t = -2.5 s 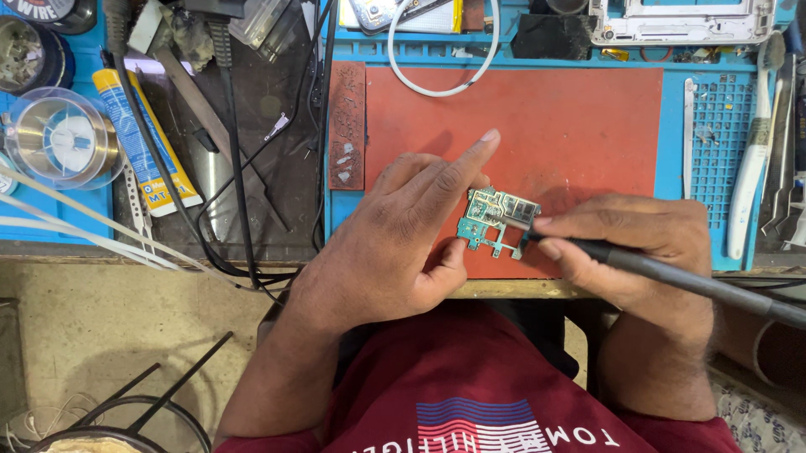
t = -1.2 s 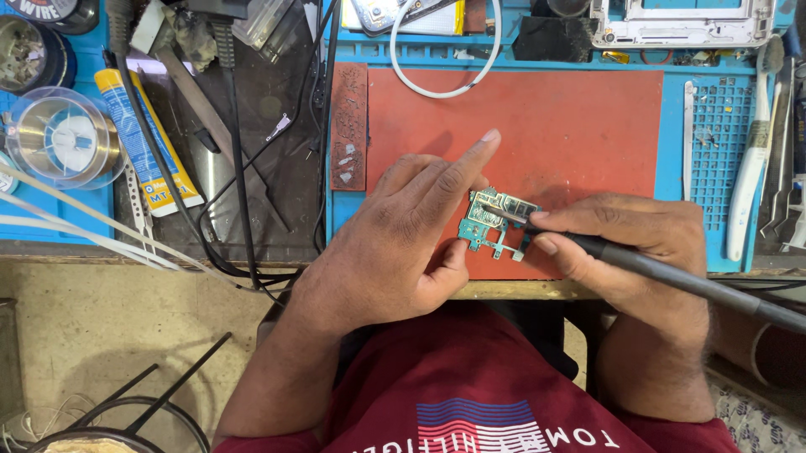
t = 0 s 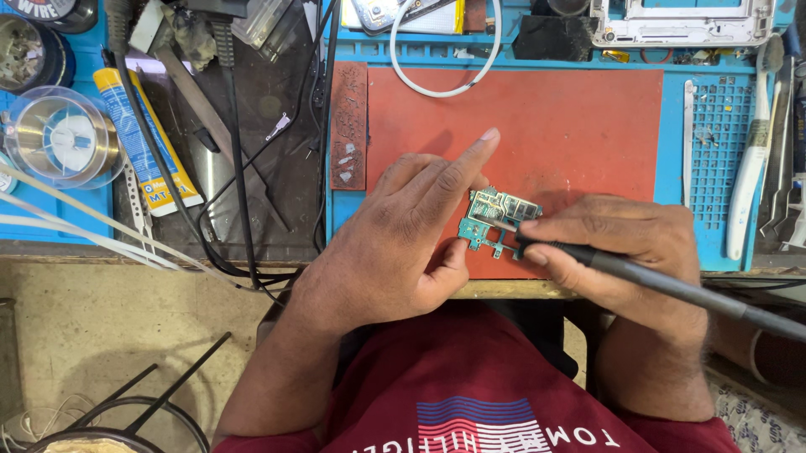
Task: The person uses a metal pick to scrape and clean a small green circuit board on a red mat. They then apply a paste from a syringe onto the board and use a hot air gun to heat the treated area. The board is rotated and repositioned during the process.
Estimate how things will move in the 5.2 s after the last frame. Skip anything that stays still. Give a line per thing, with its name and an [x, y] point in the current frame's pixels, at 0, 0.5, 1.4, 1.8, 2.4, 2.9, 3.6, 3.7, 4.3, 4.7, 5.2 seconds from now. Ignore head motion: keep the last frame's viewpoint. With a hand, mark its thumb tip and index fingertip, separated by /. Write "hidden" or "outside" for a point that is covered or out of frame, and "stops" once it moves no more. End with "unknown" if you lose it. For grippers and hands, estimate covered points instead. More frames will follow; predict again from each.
small green circuit board: [499, 220] [495, 219] [501, 189] stops
black-handled soldering iron: [632, 273] [629, 277] [619, 291] [607, 293] [601, 298] [601, 298] [596, 303] [593, 302] [596, 304] [598, 304] [635, 300]
left hand: [453, 246]/[489, 130] [453, 251]/[477, 129] [485, 241]/[465, 119] [485, 245]/[463, 124] [485, 246]/[462, 125] [483, 247]/[460, 127] [483, 247]/[459, 128] [483, 247]/[459, 128] [485, 246]/[460, 127] [484, 248]/[460, 130] [486, 257]/[472, 143]
right hand: [536, 255]/[536, 217] [541, 251]/[553, 217] [521, 233]/[533, 211] [510, 236]/[523, 210] [510, 238]/[524, 212] [511, 238]/[528, 212] [511, 240]/[529, 218] [512, 239]/[531, 216] [516, 237]/[533, 216] [515, 234]/[532, 214] [550, 234]/[562, 222]

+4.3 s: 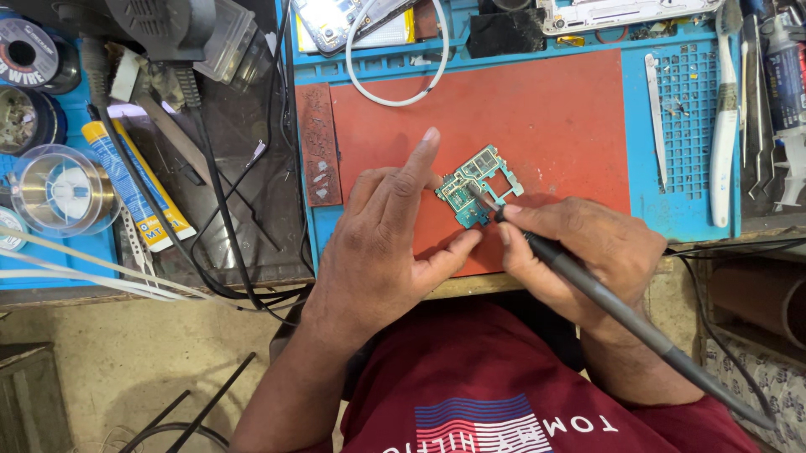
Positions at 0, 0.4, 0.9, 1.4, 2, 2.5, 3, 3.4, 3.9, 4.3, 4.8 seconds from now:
small green circuit board: [479, 185] [477, 185] [482, 188] [479, 191] [460, 184] stops
black-handled soldering iron: [589, 287] [590, 286] [629, 278] [621, 279] [592, 290] [584, 287] [585, 289] [592, 288] [590, 287] [580, 288] [581, 288]
left hand: [475, 241]/[430, 131] [475, 244]/[430, 134] [477, 252]/[444, 145] [453, 224]/[486, 105] [455, 234]/[429, 127] [459, 236]/[429, 131] [465, 237]/[424, 125] stops
right hand: [504, 229]/[517, 207] [502, 227]/[515, 205] [537, 222]/[548, 209] [530, 218]/[536, 205] [503, 236]/[511, 219] [498, 234]/[509, 212] [497, 234]/[509, 212] [502, 232]/[514, 211] [501, 231]/[514, 209] stops

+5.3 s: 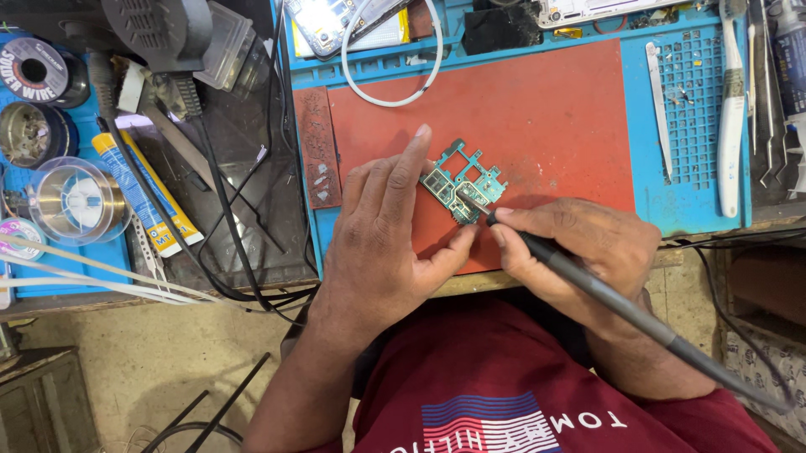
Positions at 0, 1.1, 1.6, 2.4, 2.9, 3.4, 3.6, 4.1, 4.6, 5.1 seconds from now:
small green circuit board: [462, 181] [462, 181] [456, 198] [463, 195] stops
black-handled soldering iron: [588, 283] [589, 280] [635, 279] [611, 281] [610, 280] [614, 277] [610, 277] stops
left hand: [468, 234]/[419, 128] [469, 233]/[419, 129] [480, 243]/[429, 133] [462, 233]/[437, 134] stops
right hand: [500, 229]/[513, 205] [500, 231]/[512, 206] [540, 216]/[546, 202] [511, 230]/[526, 211] [512, 227]/[526, 207] stops

